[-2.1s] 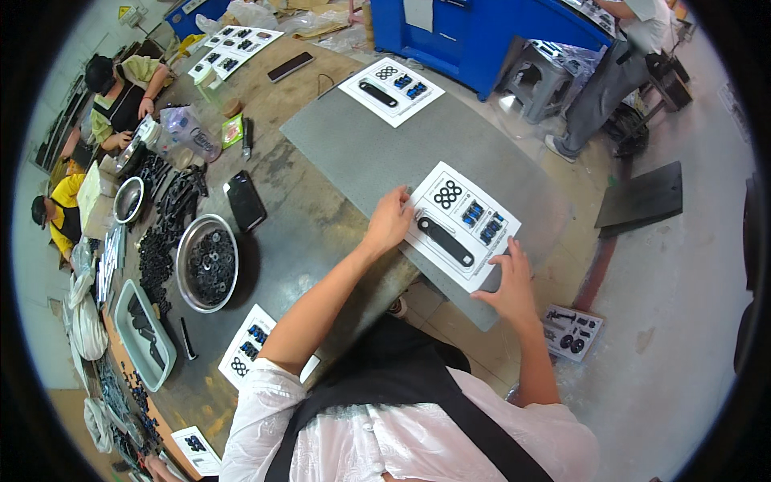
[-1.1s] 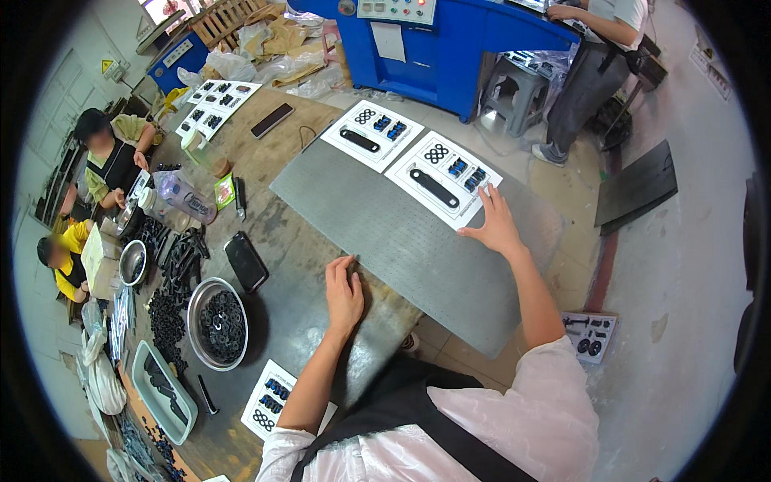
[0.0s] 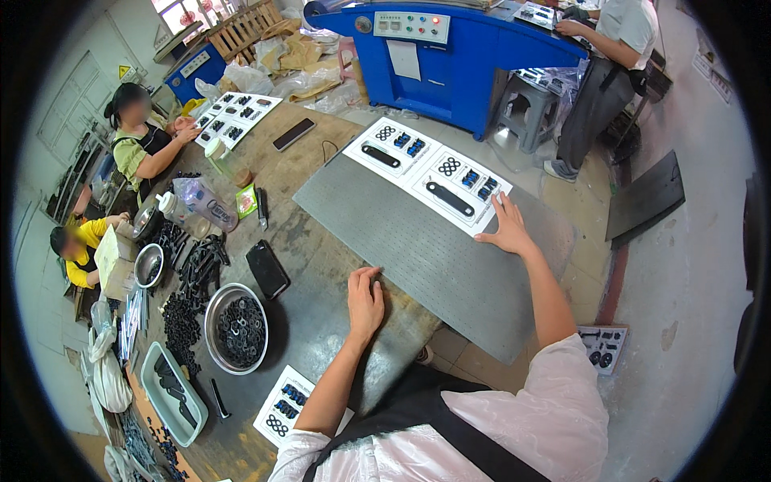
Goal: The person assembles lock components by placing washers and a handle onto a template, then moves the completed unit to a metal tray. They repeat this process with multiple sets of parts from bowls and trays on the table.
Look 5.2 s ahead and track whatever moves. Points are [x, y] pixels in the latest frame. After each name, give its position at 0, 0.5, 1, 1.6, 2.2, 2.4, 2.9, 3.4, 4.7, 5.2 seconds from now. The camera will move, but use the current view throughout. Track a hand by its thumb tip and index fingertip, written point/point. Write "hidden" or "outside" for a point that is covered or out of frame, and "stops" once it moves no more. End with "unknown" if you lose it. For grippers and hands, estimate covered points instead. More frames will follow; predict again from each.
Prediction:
white parts template card: [289, 410] [289, 410] [306, 411] [327, 377] [386, 296] [392, 287] [397, 263] [367, 225] [347, 197] [347, 199]
left hand: [376, 283]/[377, 271] [377, 283]/[377, 271] [284, 433]/[273, 428] [301, 421]/[303, 415] [334, 330]/[332, 322] [341, 311]/[337, 302] [342, 273]/[338, 265] [333, 278]/[326, 266] [319, 216]/[305, 204] [321, 217]/[307, 205]

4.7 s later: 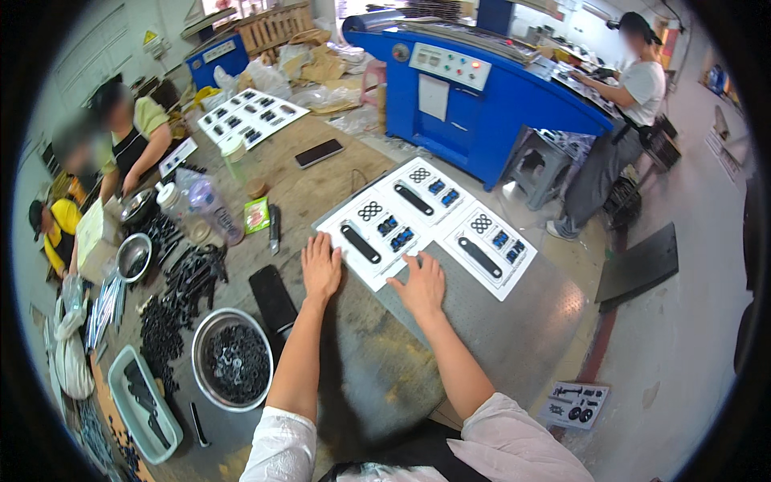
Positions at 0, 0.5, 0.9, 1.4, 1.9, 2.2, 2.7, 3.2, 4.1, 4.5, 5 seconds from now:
white parts template card: [373, 236] [374, 238] [374, 237] [368, 235] [361, 255] stops
white parts template card: outside outside outside outside outside outside outside [282, 457] [312, 447] stops
left hand: [338, 250]/[324, 233] [340, 251]/[325, 234] [341, 249]/[327, 232] [314, 428]/[318, 402] outside outside outside [264, 476]/[256, 472] [279, 471]/[275, 467] outside outside
right hand: [391, 280]/[408, 256] [391, 282]/[408, 257] [393, 279]/[409, 256] [394, 275]/[408, 250] [390, 311]/[381, 298] [372, 344]/[359, 335] [322, 407]/[308, 403] [342, 437]/[325, 423] [263, 375]/[252, 367] [264, 363]/[259, 356] [266, 360]/[260, 355]

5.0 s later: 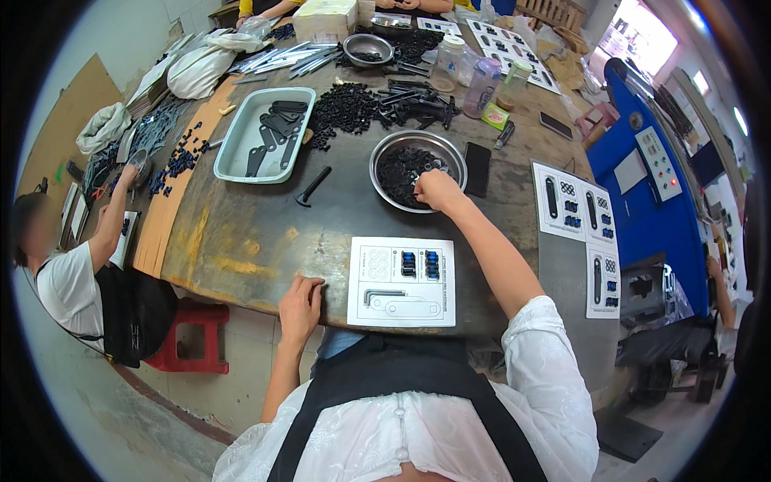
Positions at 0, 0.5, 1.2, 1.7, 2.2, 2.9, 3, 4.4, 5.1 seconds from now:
bunch of black washers: [418, 193] [370, 259] [381, 260] stops
left hand: [317, 287]/[319, 282] [305, 289]/[307, 284] [360, 281]/[373, 267] [359, 286]/[370, 274] [354, 271]/[366, 258] [358, 276]/[373, 264] [357, 276]/[372, 264] [361, 267]/[372, 253] [356, 254]/[352, 244]
right hand: [421, 199]/[419, 192] [374, 262]/[374, 254] [397, 286]/[384, 276] [400, 287]/[387, 275] [398, 277]/[384, 263] [395, 271]/[383, 261] [394, 271]/[383, 261] [396, 267]/[383, 256] [393, 275]/[380, 266]

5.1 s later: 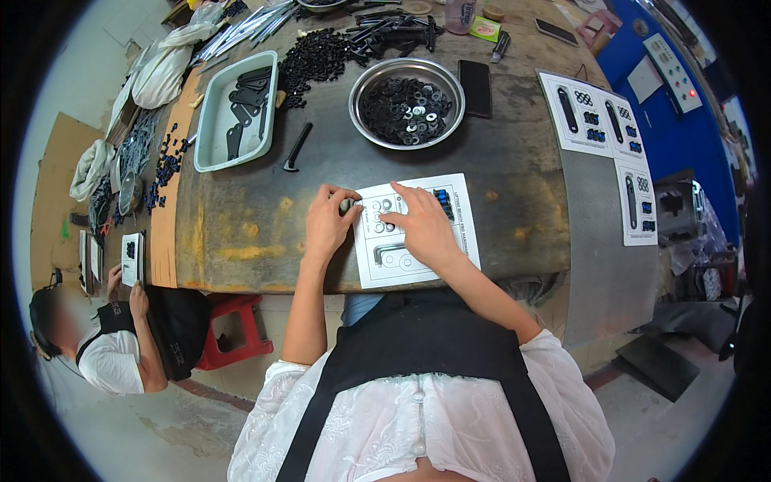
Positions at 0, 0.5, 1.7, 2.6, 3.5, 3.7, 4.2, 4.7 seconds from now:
flat black wrench: hidden hidden [282, 107] [377, 239] [431, 258] [421, 254] [412, 251] [653, 320]
flat black wrench: hidden hidden [287, 111] [434, 267] [430, 266] [420, 260] [412, 256] hidden
left hand: [359, 208]/[353, 198] [367, 123]/[358, 103] [294, 124]/[287, 135] [382, 247]/[380, 239] [409, 278]/[409, 272] [392, 272]/[390, 266] [386, 268]/[384, 262] [341, 261]/[341, 250]
right hand: [403, 225]/[386, 216] [453, 203]/[430, 186] [492, 225]/[482, 215] [434, 277]/[438, 244] [454, 270]/[446, 248] [441, 266]/[435, 247] [433, 263]/[433, 248] [477, 242]/[476, 229]

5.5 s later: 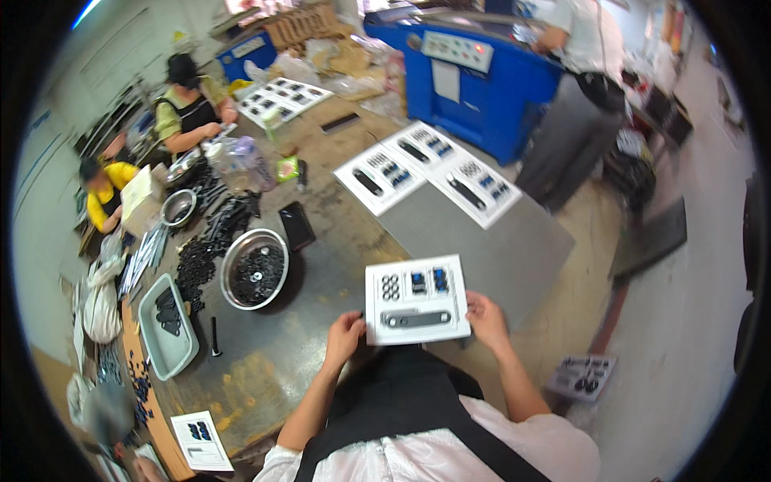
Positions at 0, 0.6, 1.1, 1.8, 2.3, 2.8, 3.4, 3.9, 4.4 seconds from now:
white parts template card: [417, 300] [501, 292] [528, 270] [534, 249] [529, 243] [530, 241] [531, 241] [527, 238] [523, 244]
left hand: [359, 322]/[358, 314] [448, 282]/[449, 274] [484, 253]/[490, 241] [493, 260]/[502, 241] [496, 256]/[498, 233] [495, 256]/[498, 231] [493, 257]/[494, 236] [259, 363]/[254, 351] [227, 464]/[220, 463]
right hand: [467, 315]/[465, 296] [531, 330]/[541, 312] [542, 315]/[552, 304] [552, 293]/[560, 282] [550, 285]/[560, 272] [550, 281]/[559, 269] [551, 278]/[557, 268] [563, 256]/[570, 244] [399, 266]/[390, 258]

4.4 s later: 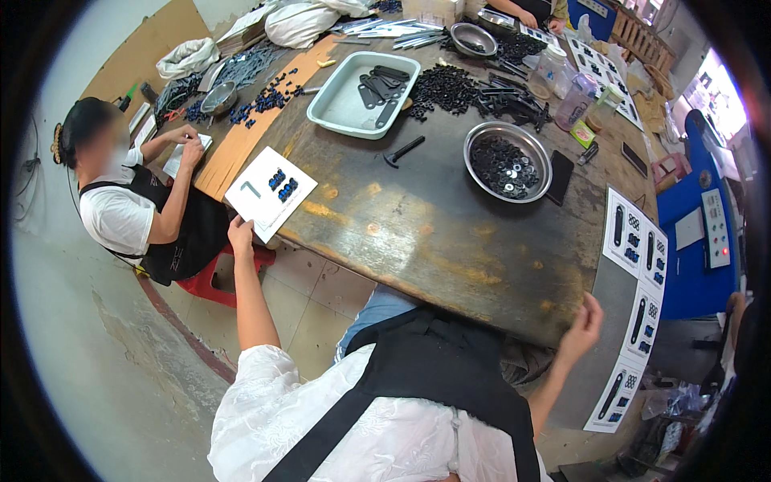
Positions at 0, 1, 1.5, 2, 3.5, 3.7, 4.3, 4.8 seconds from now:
white parts template card: [270, 193] [400, 254] [478, 282] [493, 282] [482, 281] stops
bunch of black washers: hidden hidden hidden [495, 181] [469, 252] [467, 254] stops
left hand: [251, 220]/[245, 212] [380, 298]/[379, 293] [434, 335]/[438, 334] [438, 291]/[444, 282] [442, 264]/[459, 255] [437, 268]/[456, 258] [437, 274]/[457, 265] [438, 259]/[458, 252]
right hand: [585, 307]/[587, 295] [430, 305]/[419, 314] [514, 335]/[505, 344] [490, 191]/[491, 174] [478, 263]/[476, 260] [471, 274]/[470, 269] [467, 286]/[467, 282] [470, 268]/[469, 254]

